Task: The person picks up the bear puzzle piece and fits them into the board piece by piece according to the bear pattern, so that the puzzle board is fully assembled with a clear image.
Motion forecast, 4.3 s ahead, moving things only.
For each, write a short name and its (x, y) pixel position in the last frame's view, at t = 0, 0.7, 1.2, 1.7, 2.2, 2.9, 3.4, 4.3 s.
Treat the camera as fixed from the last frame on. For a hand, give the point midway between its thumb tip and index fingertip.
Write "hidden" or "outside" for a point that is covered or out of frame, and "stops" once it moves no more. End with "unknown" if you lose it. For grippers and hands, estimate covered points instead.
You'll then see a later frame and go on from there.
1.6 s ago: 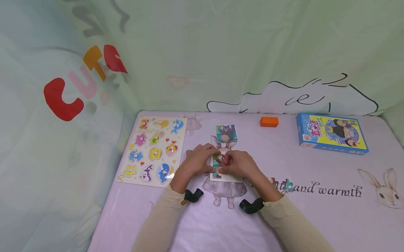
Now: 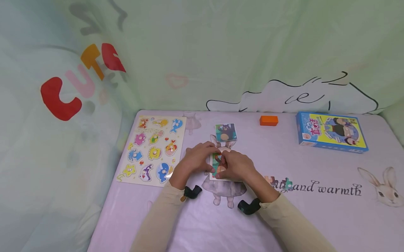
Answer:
right hand: (229, 171) (230, 170) (237, 166) (243, 159) (243, 158) (242, 158) (243, 159) (276, 176)

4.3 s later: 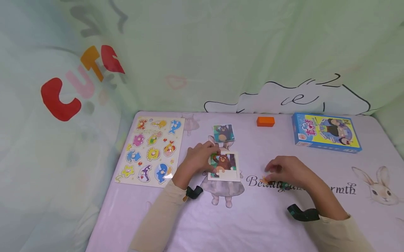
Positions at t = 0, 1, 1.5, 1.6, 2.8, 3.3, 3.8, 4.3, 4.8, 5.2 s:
brown bear belly puzzle piece: (268, 181) (263, 179) (254, 177) (253, 177) (229, 172) (223, 172) stops
right hand: (273, 175) (273, 179) (266, 175) (265, 175) (242, 170) (238, 171) stops

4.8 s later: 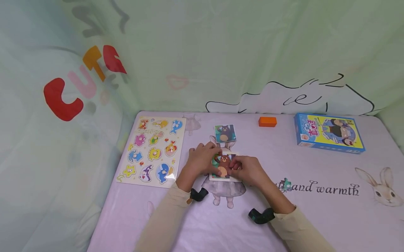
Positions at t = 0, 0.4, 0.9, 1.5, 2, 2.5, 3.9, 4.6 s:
right hand: (239, 171) (239, 171) (238, 173) (239, 172) (239, 172) (241, 171) (293, 179) (292, 181)

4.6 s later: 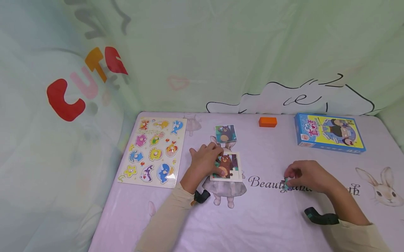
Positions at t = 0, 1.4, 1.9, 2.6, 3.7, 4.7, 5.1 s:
teal and brown corner puzzle piece: (287, 184) (257, 170) (238, 171) (234, 172) stops
right hand: (293, 181) (264, 167) (249, 168) (245, 169) stops

